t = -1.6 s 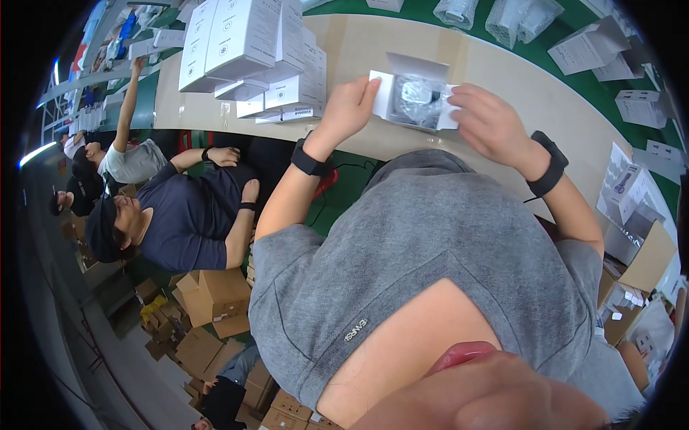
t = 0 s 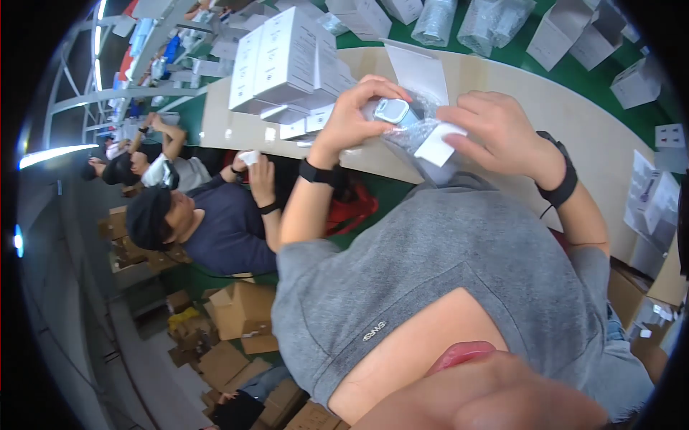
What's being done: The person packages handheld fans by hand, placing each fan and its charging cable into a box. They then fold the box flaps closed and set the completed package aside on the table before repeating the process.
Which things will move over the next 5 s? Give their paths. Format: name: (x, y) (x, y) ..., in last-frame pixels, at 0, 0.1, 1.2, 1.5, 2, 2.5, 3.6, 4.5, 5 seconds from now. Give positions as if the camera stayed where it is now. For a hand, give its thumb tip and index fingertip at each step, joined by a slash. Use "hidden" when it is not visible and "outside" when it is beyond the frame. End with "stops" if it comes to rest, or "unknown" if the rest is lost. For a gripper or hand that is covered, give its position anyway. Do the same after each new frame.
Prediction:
white fan box: (428, 140) (434, 132) outside outside (223, 86) hidden hidden hidden hidden
white fan box: hidden hidden hidden hidden hidden (223, 264) (277, 117) (293, 90) (298, 93)
blue fan in bubble wrap: (398, 114) (402, 108) outside hidden hidden hidden hidden hidden hidden
left hand: (408, 140)/(406, 111) (412, 127)/(408, 95) (261, 15)/(202, 20) (199, 72)/(167, 82) (195, 185)/(176, 188) (205, 290)/(194, 284) (283, 119)/(292, 100) (293, 92)/(293, 85) (296, 96)/(288, 78)
right hand: (451, 142)/(448, 120) (464, 144)/(460, 113) unknown

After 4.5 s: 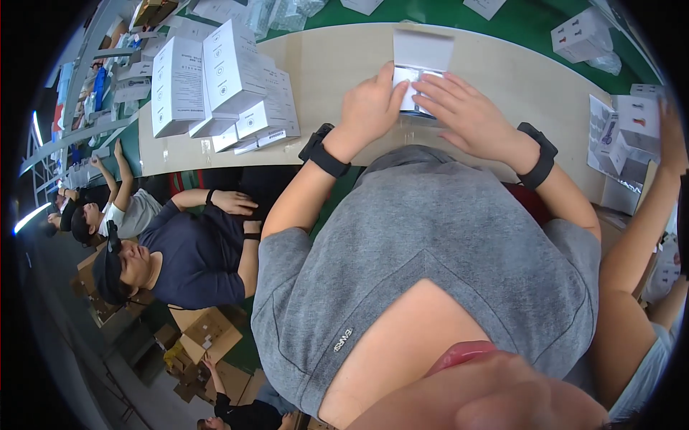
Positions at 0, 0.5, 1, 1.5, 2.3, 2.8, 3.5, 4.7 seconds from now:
white fan box: (420, 86) (445, 100) (436, 99) (448, 101) (509, 106) (532, 96) (529, 1) (611, 69)
white fan box: (234, 67) (234, 67) (234, 67) (234, 67) (234, 67) (234, 67) (234, 67) (440, 155)
blue fan in bubble wrap: hidden (441, 99) (422, 95) (442, 98) (450, 82) (443, 63) outside hidden
left hand: (409, 89)/(396, 73) (434, 102)/(415, 59) (412, 95)/(412, 74) (419, 103)/(434, 84) (437, 101)/(449, 73) (446, 93)/(438, 46) (318, 103)/(260, 84) (518, 188)/(512, 169)
right hand: (444, 119)/(429, 101) (466, 128)/(475, 122) (446, 118)/(440, 102) (484, 109)/(475, 102) (517, 108)/(514, 97) (506, 148)/(527, 62) (511, 18)/(544, 7) (562, 199)/(549, 170)

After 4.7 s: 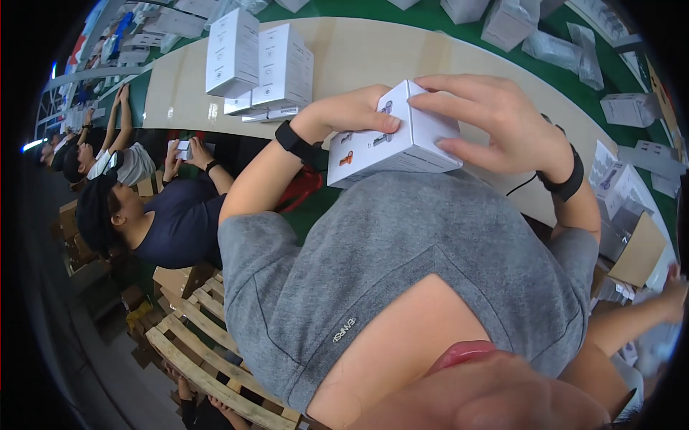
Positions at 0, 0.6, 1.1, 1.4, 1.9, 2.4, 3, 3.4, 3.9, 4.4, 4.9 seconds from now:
white fan box: (393, 138) (396, 147) (390, 149) (404, 141) (453, 94) (443, 90) (448, 89) (438, 91) (465, 94) (432, 105) (444, 116)
blue fan in bubble wrap: hidden hidden hidden hidden hidden (440, 79) (465, 83) (472, 90) (504, 109) (524, 80) (564, 98)
left hand: (399, 126)/(416, 123) (426, 127)/(426, 136) (430, 121)/(433, 131) (412, 111)/(431, 114) (436, 87)/(427, 74) (406, 62)/(404, 65) (451, 90)/(453, 79) (453, 92)/(457, 87) (486, 108)/(500, 94) (521, 112)/outside (571, 132)/outside
right hand: (456, 142)/(421, 100) (476, 157)/(441, 110) (478, 153)/(464, 131) (496, 93)/(490, 74) (485, 33)/(480, 18) (473, 126)/(475, 115) (487, 109)/(473, 94) (509, 116)/(499, 101) (527, 127)/(523, 117) (581, 162)/(592, 158) (601, 182)/(621, 160)

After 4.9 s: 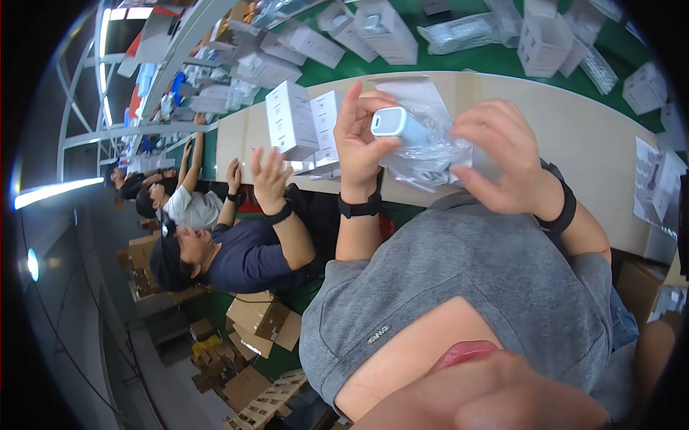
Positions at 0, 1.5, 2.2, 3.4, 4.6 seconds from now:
white fan box: (444, 150) (405, 160) (351, 111) (336, 27) hidden
white fan box: (327, 127) (327, 127) (327, 127) (327, 127) (375, 116)
blue fan in bubble wrap: (405, 128) (414, 7) (376, 18) hidden hidden
left hand: (406, 150)/(354, 76) (383, 157)/(385, 135) (332, 120)/(336, 102) (317, 135)/(296, 119) (298, 124)/(300, 106)
right hand: (459, 171)/(458, 145) outside (379, 5)/outside outside (352, 143)/(332, 92)

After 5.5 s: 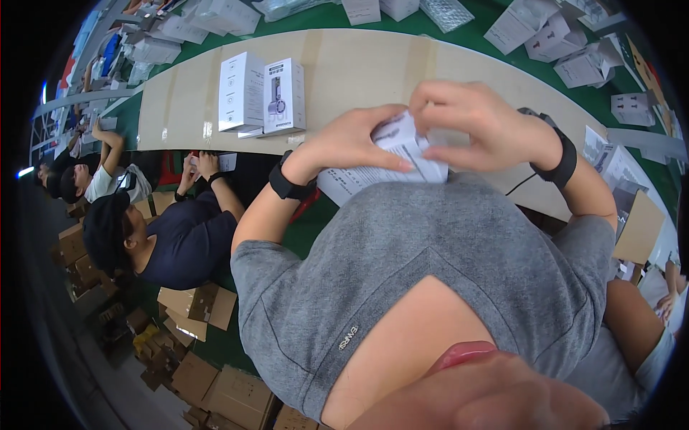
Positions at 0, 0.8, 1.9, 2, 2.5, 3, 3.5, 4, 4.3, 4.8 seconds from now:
white fan box: (385, 159) (406, 99) (395, 96) (400, 89) (408, 92) (401, 100) (395, 128) (377, 94) (391, 91) (411, 107)
blue fan in bubble wrap: hidden hidden (398, 106) (400, 102) (410, 103) (404, 108) (363, 107) (387, 93) (400, 78) (401, 45)
left hand: (408, 169)/(409, 113) (415, 114)/(400, 69) (400, 122)/(401, 104) (393, 119)/(391, 101) (384, 118)/(383, 111) (391, 113)/(395, 98) (369, 127)/(361, 93) (409, 115)/(397, 72) (391, 102)/(368, 56) (415, 116)/(393, 62)
right hand: (441, 150)/(434, 129) (441, 76)/(427, 50) (431, 120)/(421, 108) (422, 111)/(411, 98) (452, 96)/(440, 87) (436, 114)/(422, 105) (441, 126)/(436, 110) (410, 117)/(394, 74) (413, 98)/(406, 62) (410, 83)/(410, 36)

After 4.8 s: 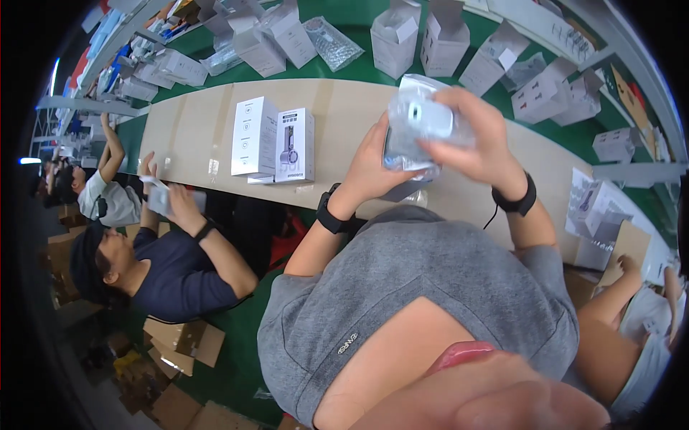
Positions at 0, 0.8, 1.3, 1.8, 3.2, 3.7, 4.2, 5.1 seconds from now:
white fan box: (409, 161) (321, 151) (298, 78) outside hidden hidden hidden hidden
white fan box: (294, 145) (294, 145) (294, 145) (294, 145) (434, 122) (463, 85) (413, 60) (401, 117)
white fan box: hidden hidden hidden (274, 158) (323, 146) (402, 129) stops
blue fan in bubble wrap: (427, 121) (350, 22) (301, 28) (301, 28) hidden hidden hidden hidden
left hand: (420, 175)/(402, 123) (318, 157)/(297, 135) (292, 100)/(273, 86) (332, 176)/(302, 155) (325, 154)/(320, 132) (404, 119)/(406, 77) (424, 84)/(413, 13) (413, 140)/(443, 91)
right hand: (427, 152)/(432, 111) (351, 16)/(372, 9) (324, 103)/(310, 44) (323, 1)/outside (419, 137)/(440, 97) (435, 102)/(512, 65) (447, 57)/(440, 15) (448, 135)/(449, 121)

